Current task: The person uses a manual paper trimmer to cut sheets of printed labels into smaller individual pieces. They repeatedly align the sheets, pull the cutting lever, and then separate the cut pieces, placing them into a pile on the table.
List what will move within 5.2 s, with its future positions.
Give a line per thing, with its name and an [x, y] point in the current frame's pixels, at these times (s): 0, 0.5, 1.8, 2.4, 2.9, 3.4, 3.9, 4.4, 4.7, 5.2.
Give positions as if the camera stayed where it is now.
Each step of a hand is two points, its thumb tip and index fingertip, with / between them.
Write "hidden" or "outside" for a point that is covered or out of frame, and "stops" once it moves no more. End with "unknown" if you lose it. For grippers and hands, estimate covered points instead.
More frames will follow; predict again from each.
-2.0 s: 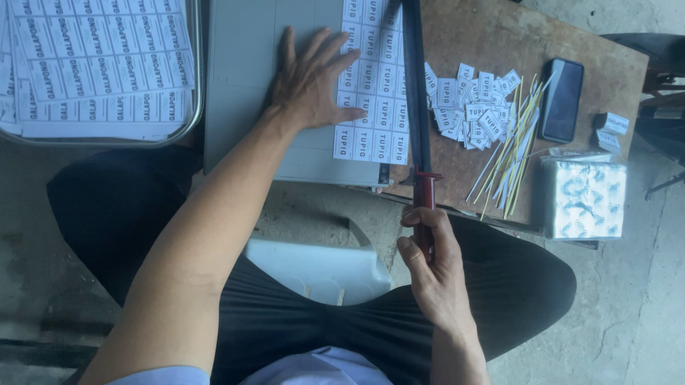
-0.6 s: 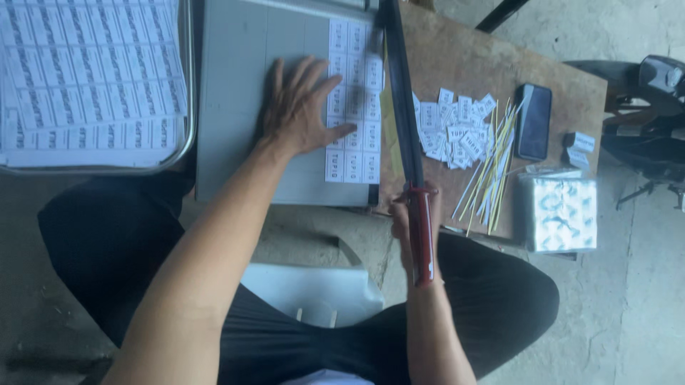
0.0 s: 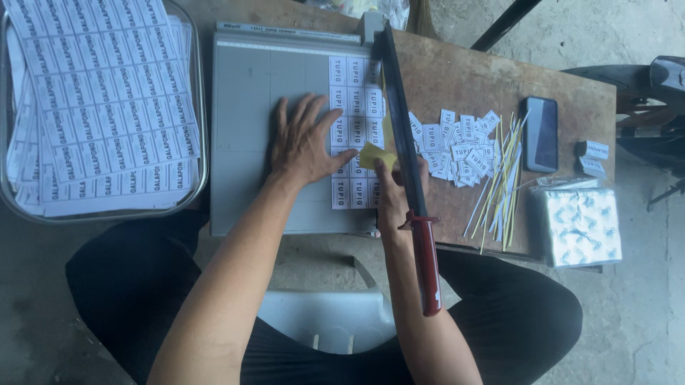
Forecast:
trimmer blade arm with red handle: [409, 166] [409, 166] [424, 163] [411, 163] [408, 164] [406, 166] [397, 169] [391, 178] [386, 179] [400, 163]
TUPIG label sheet: [356, 133] [356, 133] [357, 131] [366, 123] [364, 122] [364, 121] [364, 127] [356, 126] stops
yellow-backed TUPIG label strip: [379, 153] [417, 133] hidden hidden hidden hidden hidden hidden hidden hidden
left hand: [354, 158]/[338, 111] [349, 159]/[339, 114] [346, 169]/[336, 110] [359, 161]/[348, 100] [359, 162]/[348, 102] [360, 161]/[349, 100] [358, 171]/[346, 102] [359, 173]/[347, 102] [357, 166]/[348, 102] [354, 140]/[342, 109]
right hand: [378, 158]/[397, 157] [408, 144]/[424, 123] [451, 263]/[437, 208] [410, 287]/[413, 254] [414, 287]/[412, 255] [411, 291]/[411, 258] [413, 287]/[412, 253] [394, 299]/[390, 276] [394, 290]/[389, 272] [375, 201]/[394, 199]

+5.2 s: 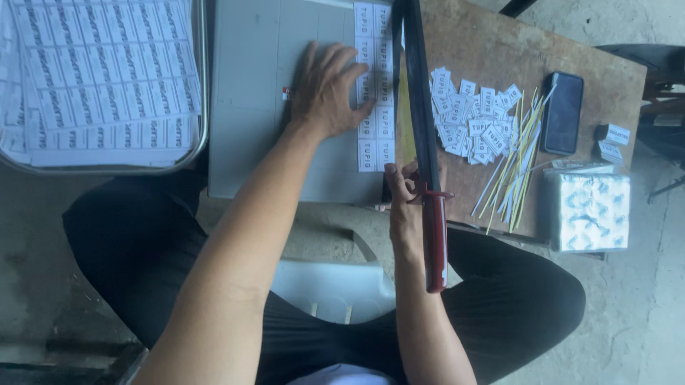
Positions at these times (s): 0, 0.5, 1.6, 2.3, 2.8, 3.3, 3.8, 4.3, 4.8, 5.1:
trimmer blade arm with red handle: [425, 139] [425, 139] [425, 139] [425, 139] [425, 139] [425, 139] [437, 121] [432, 130] [437, 124] [430, 126]
TUPIG label sheet: [375, 88] [375, 88] [375, 88] [375, 88] [375, 88] [386, 102] [399, 92] [399, 93] [404, 81] [399, 87]
yellow-backed TUPIG label strip: [406, 123] [386, 107] [405, 75] hidden hidden hidden hidden hidden hidden hidden
left hand: [372, 104]/[361, 69] [366, 104]/[359, 68] [362, 103]/[362, 68] [359, 103]/[361, 69] [360, 108]/[361, 71] [373, 141]/[371, 78] [386, 134]/[387, 69] [389, 135]/[388, 70] [381, 151]/[382, 83] [379, 160]/[377, 92]
right hand: [391, 171]/[411, 171] [384, 121]/[405, 117] [394, 90]/[407, 51] [390, 54]/[400, 16] [406, 152]/[404, 117] [477, 249]/[473, 190] [430, 249]/[433, 227] [422, 263]/[429, 236] [424, 254]/[431, 227] [421, 253]/[425, 227]

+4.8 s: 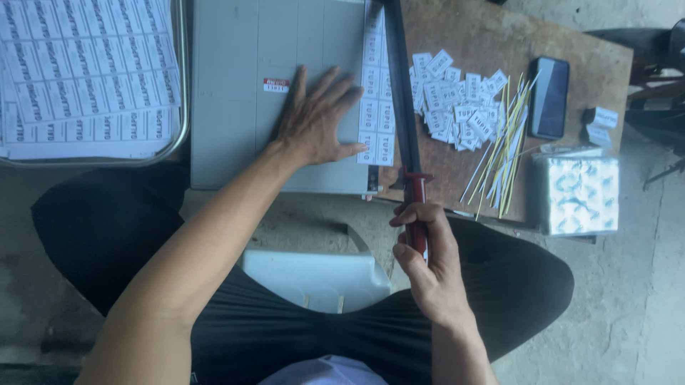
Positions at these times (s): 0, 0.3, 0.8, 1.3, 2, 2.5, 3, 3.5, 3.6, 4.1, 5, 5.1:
trimmer blade arm with red handle: [406, 123] [398, 126] [397, 132] [391, 135] [403, 125] [403, 125] [403, 125] [403, 125] [403, 125] [403, 125] [389, 141] [387, 141]
TUPIG label sheet: [378, 83] [374, 90] [373, 92] [367, 90] [329, 87] [339, 96] [356, 90] [361, 99] [357, 98] [304, 105] [323, 77] [323, 77]
yellow-backed TUPIG label strip: hidden hidden hidden [382, 115] [379, 105] [384, 97] [387, 64] [385, 34] [400, 37] hidden hidden hidden
left hand: [360, 152]/[357, 86] [359, 161]/[353, 95] [359, 164]/[352, 98] [359, 161]/[361, 105] [343, 125]/[336, 102] [348, 128]/[343, 110] [345, 121]/[356, 96] [343, 128]/[361, 106] [342, 128]/[358, 107] [342, 123]/[323, 108] [354, 89]/[350, 74] [354, 88]/[351, 74]
right hand: [398, 250]/[404, 223] [394, 249]/[397, 223] [401, 256]/[400, 227] [405, 246]/[395, 225] [368, 142]/[381, 138] [391, 110]/[398, 104] [387, 83]/[412, 32] [400, 54]/[400, 37] [418, 54]/[418, 38] [442, 188]/[435, 146] [383, 254]/[381, 233] [382, 255]/[381, 233]

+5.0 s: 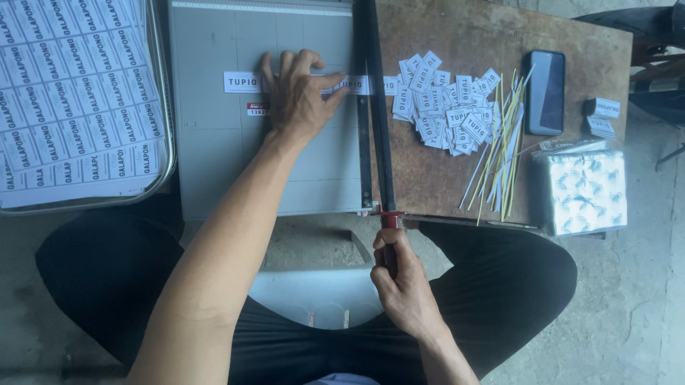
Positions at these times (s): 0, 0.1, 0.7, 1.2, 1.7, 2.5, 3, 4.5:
TUPIG label sheet: [312, 83] [313, 84] [313, 82] [297, 75] [331, 75] [337, 74] [337, 71] [351, 67]
left hand: [346, 95]/[341, 80] [346, 94]/[342, 79] [347, 91]/[342, 78] [342, 88]/[337, 75] [330, 83]/[324, 76] [339, 81]/[336, 75] [338, 80]/[335, 75] [342, 69]/[338, 66]

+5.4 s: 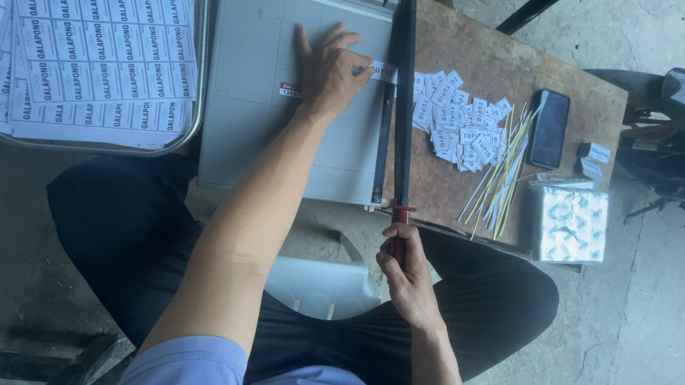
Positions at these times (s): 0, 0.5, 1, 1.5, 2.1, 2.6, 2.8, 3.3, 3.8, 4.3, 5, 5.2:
trimmer blade arm with red handle: [404, 148] [402, 147] [403, 148] [417, 139] [409, 145] [410, 143] [408, 145] [406, 146] [403, 146] [404, 147] [423, 142] [423, 142]
left hand: [372, 70]/[371, 66] [372, 69]/[370, 66] [372, 68]/[370, 62] [355, 66]/[353, 60] [373, 70]/[370, 61] [375, 68]/[373, 60] [375, 67]/[373, 58] [375, 66]/[373, 59] [375, 66]/[373, 58] [376, 68]/[373, 59] [375, 167]/[384, 138] [348, 165]/[353, 125]
right hand: [381, 254]/[384, 235] [384, 255]/[384, 235] [391, 254]/[388, 235] [409, 250]/[408, 228] [393, 263]/[397, 240] [391, 263]/[395, 241] [391, 269]/[393, 240] [391, 271]/[391, 240] [388, 268]/[388, 239] [389, 268]/[389, 240] [398, 144]/[408, 109] [443, 112]/[441, 94]

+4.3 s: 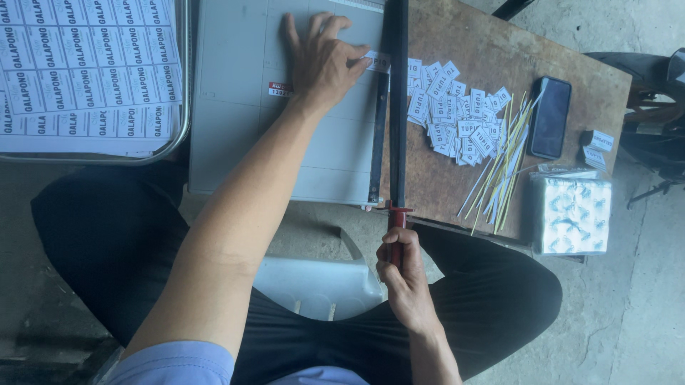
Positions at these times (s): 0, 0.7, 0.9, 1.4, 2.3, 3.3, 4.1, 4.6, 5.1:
trimmer blade arm with red handle: [398, 147] [417, 142] stops
GALAPONG label sheet: [90, 34] [90, 34] [90, 34] [90, 34] [85, 29] [39, 25] [93, 24] [30, 53] [107, 11]
GALAPONG label sheet: hidden hidden hidden hidden hidden [143, 60] [122, 67] [104, 79] [158, 23]
left hand: [368, 63]/[365, 53] [369, 166]/[378, 135] [341, 165]/[345, 123] [144, 100]/[109, 56] [173, 122]/[173, 83] [45, 101]/[87, 88] [145, 120]/[157, 107] [106, 115]/[156, 112] [93, 113]/[38, 100]
right hand: [386, 268]/[385, 240] [393, 141]/[402, 105] [438, 107]/[436, 89] [412, 117]/[408, 87] [532, 176]/[532, 155] [129, 161]/[112, 89] [166, 57]/[179, 72] [160, 141]/[145, 98] [179, 91]/[182, 77]

